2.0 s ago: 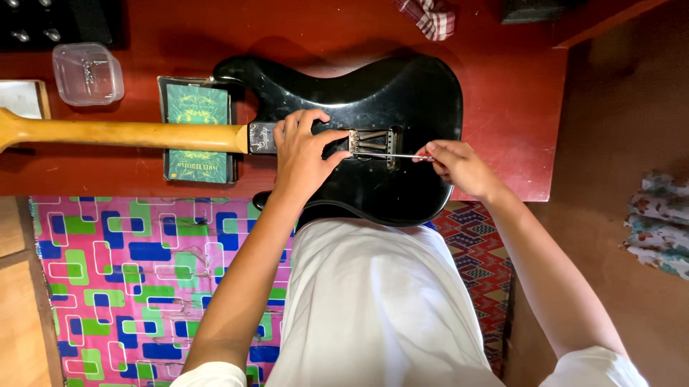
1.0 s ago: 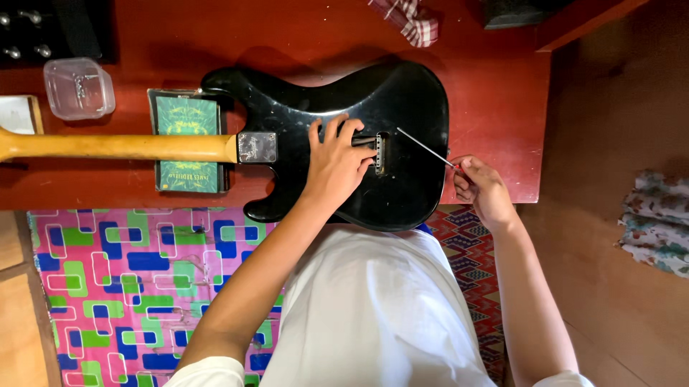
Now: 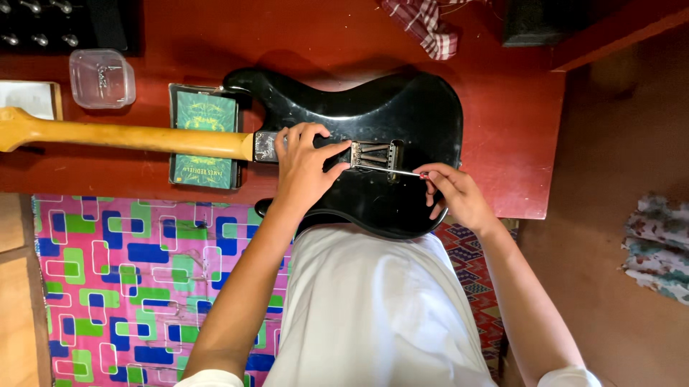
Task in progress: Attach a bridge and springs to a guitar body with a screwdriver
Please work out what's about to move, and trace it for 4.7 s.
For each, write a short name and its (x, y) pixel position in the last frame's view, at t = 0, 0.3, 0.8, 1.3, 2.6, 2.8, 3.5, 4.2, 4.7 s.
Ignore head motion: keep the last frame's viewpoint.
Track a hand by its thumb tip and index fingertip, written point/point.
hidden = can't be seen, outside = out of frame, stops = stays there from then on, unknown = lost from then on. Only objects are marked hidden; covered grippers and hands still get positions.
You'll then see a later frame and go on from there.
red-handled screwdriver: (401, 172) (401, 172) (402, 169) (402, 165) (402, 154) (403, 153) (402, 153) (403, 149) (403, 146)
right hand: (432, 173)/(416, 171) (433, 174)/(416, 174) (431, 169)/(425, 163) (434, 157)/(432, 175) (435, 147)/(424, 161) (435, 147)/(424, 159) (434, 147)/(424, 159) (434, 156)/(431, 149) (431, 148)/(429, 150)

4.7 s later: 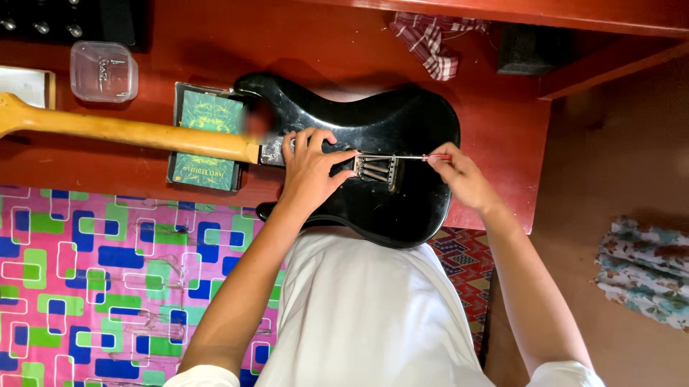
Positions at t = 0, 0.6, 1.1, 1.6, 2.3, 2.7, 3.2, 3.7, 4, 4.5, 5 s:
red-handled screwdriver: (405, 157) (405, 164) (401, 179) (400, 178) (401, 177) (402, 179) (402, 182) (404, 165) stops
right hand: (432, 160)/(430, 163) (432, 161)/(424, 176) (431, 177)/(417, 183) (430, 174)/(416, 182) (430, 179)/(430, 178) (426, 173)/(426, 187) (423, 176)/(420, 193) (429, 162)/(418, 176) (429, 158)/(429, 181) (430, 156)/(426, 163) (429, 155)/(424, 158)

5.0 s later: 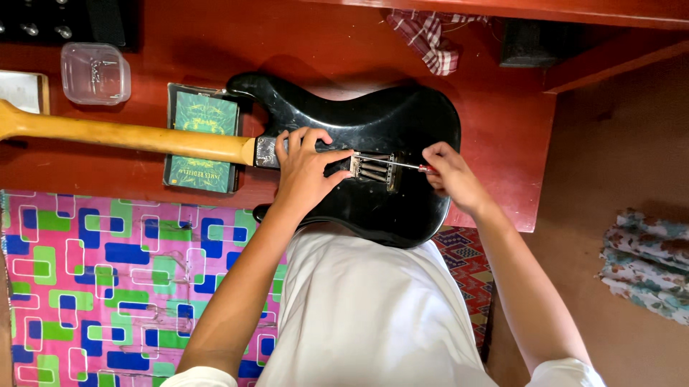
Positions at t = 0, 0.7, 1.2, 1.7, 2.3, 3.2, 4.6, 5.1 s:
red-handled screwdriver: (402, 164) (401, 159) (402, 165) (398, 177) stops
right hand: (427, 153)/(423, 157) (425, 165)/(428, 158) (426, 165)/(417, 169) (418, 177)/(411, 182) (419, 176)/(414, 186) (420, 169)/(413, 186) (427, 164)/(427, 169) (431, 165)/(423, 183)

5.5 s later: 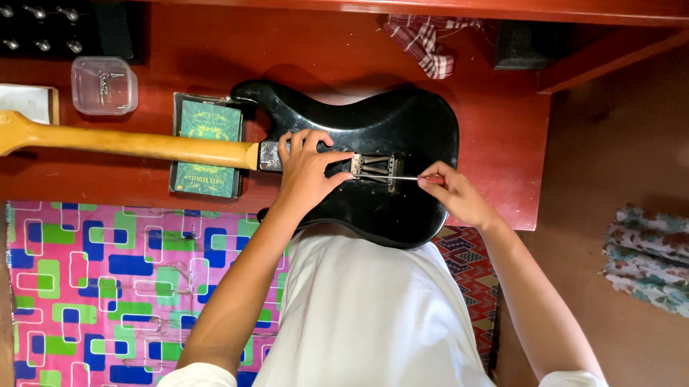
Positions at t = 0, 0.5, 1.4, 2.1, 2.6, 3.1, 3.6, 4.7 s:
red-handled screwdriver: (399, 177) (404, 168) (402, 161) (401, 164) (403, 178) stops
right hand: (419, 183)/(418, 179) (428, 166)/(418, 170) (426, 163)/(426, 165) (419, 168)/(422, 166) (423, 171)/(418, 182) (422, 172)/(414, 185) (421, 170)/(412, 185) (419, 173)/(416, 176)

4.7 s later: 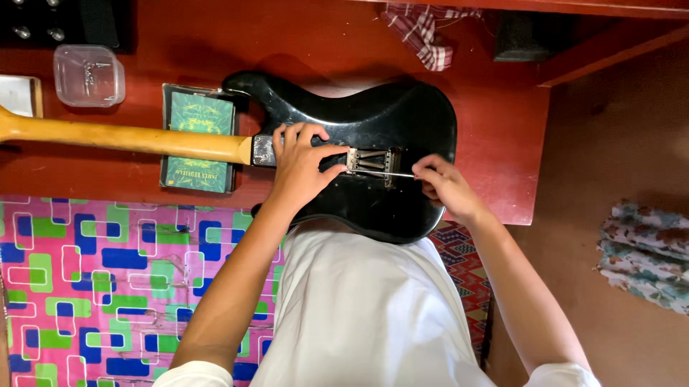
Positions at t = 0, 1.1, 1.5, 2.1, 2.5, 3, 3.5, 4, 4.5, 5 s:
red-handled screwdriver: (395, 174) (397, 180) (401, 162) (396, 159) (397, 151) (398, 154) (397, 160) (404, 174) (398, 174) (395, 173)
right hand: (417, 168)/(413, 171) (419, 185)/(417, 201) (423, 166)/(410, 161) (421, 160)/(411, 163) (424, 157)/(422, 143) (424, 152)/(419, 158) (416, 162)/(420, 173) (424, 175)/(416, 173) (419, 170)/(409, 175) (417, 169)/(409, 176)

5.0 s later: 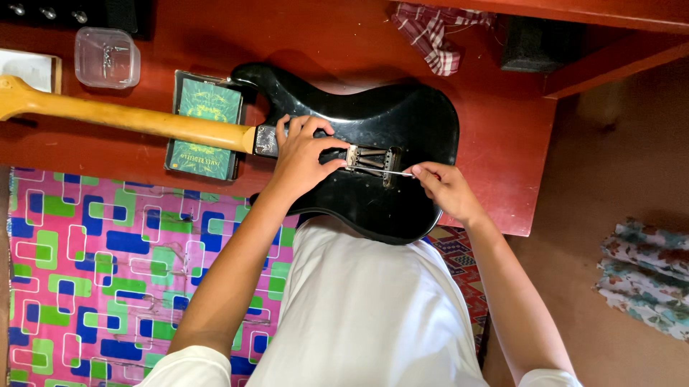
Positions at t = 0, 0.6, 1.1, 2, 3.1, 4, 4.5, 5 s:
red-handled screwdriver: (395, 172) (397, 171) (398, 170) (395, 155) stops
right hand: (417, 169)/(408, 176) (423, 178)/(420, 171) (422, 169)/(414, 170) (424, 159)/(413, 167) (422, 155)/(417, 173) (418, 148)/(422, 170) (422, 163)/(420, 155) (419, 155)/(419, 160)

